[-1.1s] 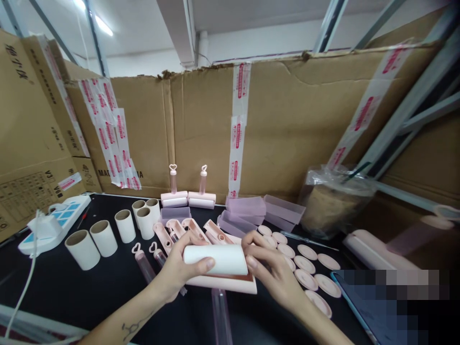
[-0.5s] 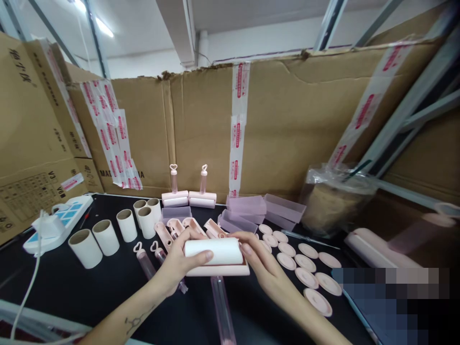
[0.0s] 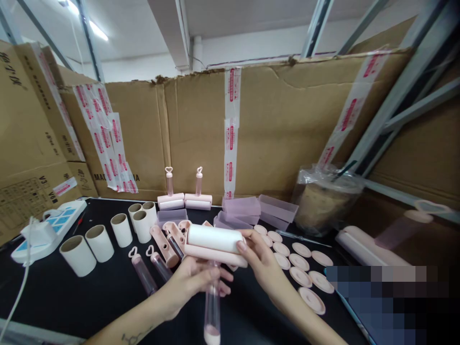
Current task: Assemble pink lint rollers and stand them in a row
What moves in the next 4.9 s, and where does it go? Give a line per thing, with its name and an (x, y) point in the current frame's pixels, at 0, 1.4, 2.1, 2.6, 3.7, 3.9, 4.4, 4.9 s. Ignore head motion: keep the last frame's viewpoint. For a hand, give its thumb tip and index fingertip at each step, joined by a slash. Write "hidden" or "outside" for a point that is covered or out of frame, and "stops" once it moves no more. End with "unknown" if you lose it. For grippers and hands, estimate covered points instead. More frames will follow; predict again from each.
pink lint roller with white roll: (214, 254) (206, 251) (217, 263) (217, 261) (207, 242) (199, 223) (135, 182) (139, 194)
translucent purple cover: (241, 206) (238, 202) (233, 241) (225, 247) (207, 222) (191, 203) (135, 192) (139, 202)
left hand: (220, 269)/(225, 262) (210, 258)/(210, 256) (217, 270)/(215, 261) (215, 264)/(213, 248) (193, 234)/(210, 238) (178, 229)/(198, 228) (182, 278)/(183, 295) (184, 285)/(187, 302)
right hand: (237, 236)/(234, 236) (246, 204)/(239, 197) (241, 221)/(227, 224) (224, 245)/(214, 231) (226, 249)/(206, 248) (211, 222)/(199, 212) (138, 186)/(138, 181) (144, 196)/(143, 192)

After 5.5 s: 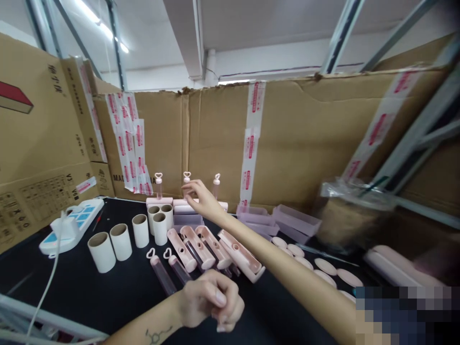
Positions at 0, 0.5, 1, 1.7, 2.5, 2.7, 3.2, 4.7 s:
pink roller frame: (241, 254) (241, 257) (261, 231) (276, 241) (249, 258) (245, 261) (267, 307) (254, 326)
purple handle with heart loop: (179, 272) (179, 272) (188, 282) (213, 252) (223, 265) (223, 265) (232, 291) (231, 306)
white adhesive roll: (160, 229) (160, 229) (160, 229) (160, 229) (160, 229) (160, 229) (160, 229) (177, 227)
left hand: (223, 297)/(220, 313) (190, 247)/(183, 269) (189, 301)/(203, 289) (218, 251)/(220, 238) (225, 266)/(229, 255) (225, 269)/(229, 257) (245, 302)/(247, 281) (208, 248)/(197, 227)
right hand: (188, 195)/(182, 188) (241, 245)/(244, 249) (258, 228)/(255, 230) (274, 233)/(257, 233) (243, 265)/(232, 246) (239, 266)/(230, 250) (297, 232)/(279, 235) (189, 226)/(190, 227)

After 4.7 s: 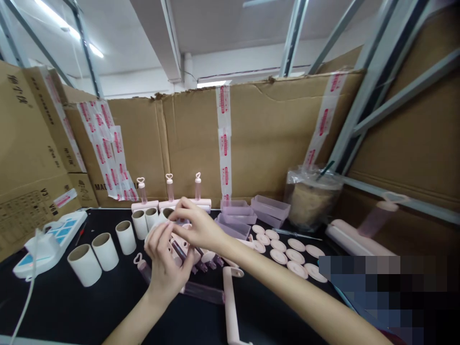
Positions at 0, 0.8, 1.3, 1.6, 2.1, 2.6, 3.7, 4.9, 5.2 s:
white adhesive roll: (160, 228) (197, 248) (198, 248) (200, 249) (201, 249) (202, 250) (199, 242) (197, 235) (198, 234)
round pink end cap: (258, 246) (261, 241) (247, 226) (222, 248) (214, 240) (212, 240) (177, 233) stops
round pink end cap: (263, 239) (263, 239) (263, 239) (263, 239) (263, 239) (263, 239) (261, 238) (222, 233) (220, 232)
left hand: (188, 243)/(173, 224) (194, 251)/(196, 232) (201, 259)/(193, 233) (202, 259)/(200, 236) (204, 260)/(201, 238) (205, 262)/(200, 238) (186, 236)/(177, 235) (185, 235)/(181, 226) (185, 234)/(181, 226)
right hand: (168, 225)/(170, 226) (257, 246)/(252, 240) (248, 232)/(241, 220) (224, 261)/(228, 246) (219, 251)/(223, 244) (217, 254)/(216, 250) (260, 239)/(263, 241) (225, 239)/(224, 226) (224, 240)/(222, 224)

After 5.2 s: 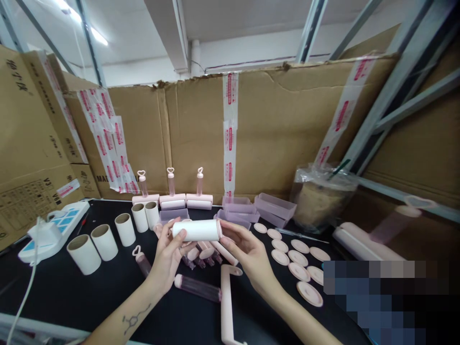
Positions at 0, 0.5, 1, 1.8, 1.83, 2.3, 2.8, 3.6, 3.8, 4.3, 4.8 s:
pink roller frame: (226, 304) (226, 304) (228, 306) (226, 272) (226, 271) (224, 267) (227, 268) (221, 269) (214, 265) (213, 270) (215, 273)
purple handle with heart loop: (197, 287) (197, 287) (198, 289) (201, 308) (201, 308) (206, 301) (216, 304) (224, 304) (218, 302) (213, 301) (214, 301)
white adhesive roll: (196, 230) (201, 231) (243, 221) (248, 236) (245, 236) (231, 239) (232, 245) (218, 252) (212, 248) (209, 253) (210, 257)
round pink end cap: (172, 230) (176, 233) (232, 227) hidden hidden hidden hidden hidden hidden hidden hidden
left hand: (183, 230)/(180, 221) (189, 233)/(184, 224) (221, 316)/(229, 289) (228, 277)/(216, 246) (224, 271)/(215, 246) (201, 244)/(205, 241) (205, 250)/(209, 238) (210, 249)/(207, 247) (203, 245)/(199, 241) (202, 249)/(194, 245) (204, 254)/(194, 247)
right hand: (223, 237)/(221, 222) (218, 247)/(220, 221) (256, 212)/(250, 211) (248, 223)/(238, 219) (246, 227)/(237, 219) (231, 238)/(227, 221) (233, 239)/(232, 235) (233, 233)/(223, 233) (234, 230)/(223, 242) (232, 243)/(239, 250) (234, 243)/(240, 246)

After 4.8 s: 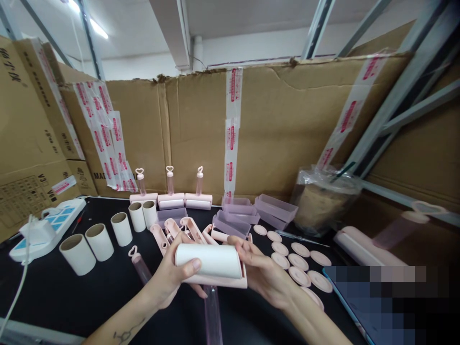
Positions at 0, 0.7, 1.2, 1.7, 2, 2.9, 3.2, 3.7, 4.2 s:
pink roller frame: (213, 280) (208, 272) (212, 281) (211, 278) (202, 263) (208, 273) (203, 267) (206, 276) (208, 278)
purple handle with heart loop: (213, 316) (210, 313) (211, 319) (210, 317) (205, 309) (208, 314) (206, 309) (205, 313) (211, 315)
white adhesive roll: (208, 262) (204, 252) (206, 258) (206, 252) (197, 239) (202, 246) (196, 243) (200, 250) (201, 254)
round pink end cap: hidden hidden hidden hidden (226, 245) (230, 247) (225, 243) (229, 252) (230, 254)
left hand: (202, 258)/(192, 250) (202, 252)/(191, 246) (203, 259)/(196, 250) (203, 254)/(195, 246) (196, 242)/(188, 235) (199, 251)/(193, 237) (193, 244)/(187, 238) (201, 253)/(196, 240) (202, 258)/(197, 248)
right hand: (234, 247)/(240, 250) (228, 236)/(217, 243) (228, 237)/(215, 240) (228, 235)/(222, 247) (218, 249)/(220, 244) (221, 245)/(226, 246) (219, 247)/(222, 242) (228, 254)/(216, 242) (229, 255)/(213, 244)

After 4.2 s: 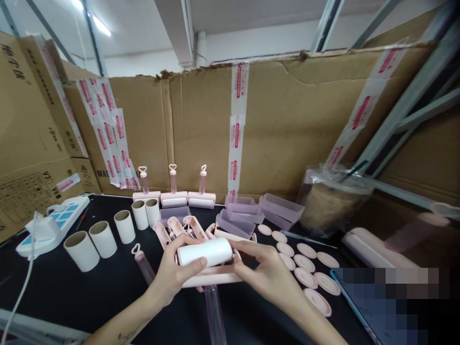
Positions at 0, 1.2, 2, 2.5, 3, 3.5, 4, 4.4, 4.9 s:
pink roller frame: (212, 278) (209, 312) (208, 323) (206, 313) (205, 309) (226, 261) (200, 246) (208, 255) (213, 262)
purple handle with heart loop: (216, 316) (234, 325) (228, 336) (226, 331) (227, 327) (230, 299) (199, 289) (198, 296) (201, 305)
white adhesive roll: (205, 254) (198, 284) (201, 295) (198, 291) (196, 287) (224, 243) (199, 228) (209, 238) (215, 244)
round pink end cap: (234, 254) hidden hidden hidden (219, 262) hidden hidden hidden hidden
left hand: (206, 258)/(201, 247) (225, 296)/(215, 254) (226, 309)/(219, 282) (222, 303)/(217, 280) (222, 299)/(219, 267) (213, 296)/(221, 249) (195, 249)/(197, 240) (203, 257)/(205, 252) (208, 264)/(209, 258)
right hand: (233, 255)/(217, 244) (220, 263)/(208, 252) (230, 279)/(218, 275) (225, 270)/(206, 254) (222, 267)/(204, 245) (250, 229)/(244, 231) (244, 203)/(245, 204) (219, 216)/(218, 212) (245, 197)/(239, 175)

